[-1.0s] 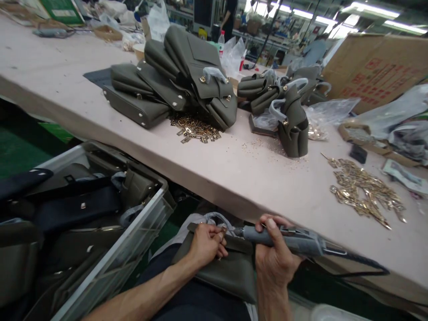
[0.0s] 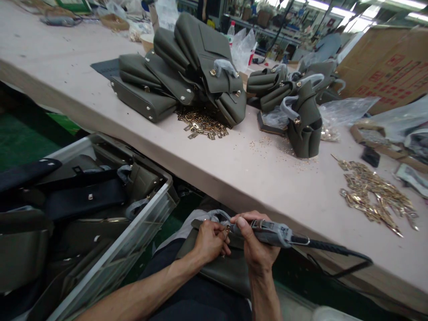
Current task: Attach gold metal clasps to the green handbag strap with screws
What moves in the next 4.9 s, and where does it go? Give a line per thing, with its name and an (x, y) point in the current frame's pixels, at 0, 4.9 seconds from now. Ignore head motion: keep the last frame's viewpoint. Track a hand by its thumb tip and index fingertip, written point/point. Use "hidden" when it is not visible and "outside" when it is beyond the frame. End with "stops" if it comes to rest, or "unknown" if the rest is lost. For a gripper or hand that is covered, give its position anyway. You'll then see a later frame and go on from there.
gray electric screwdriver: (264, 232) (326, 178)
right hand: (241, 220)/(245, 221) (340, 164)/(336, 168)

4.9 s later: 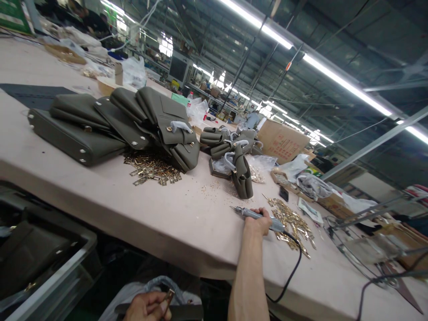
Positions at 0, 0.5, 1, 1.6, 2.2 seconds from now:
gray electric screwdriver: (259, 218) (260, 219) (250, 245) (225, 312) (209, 317)

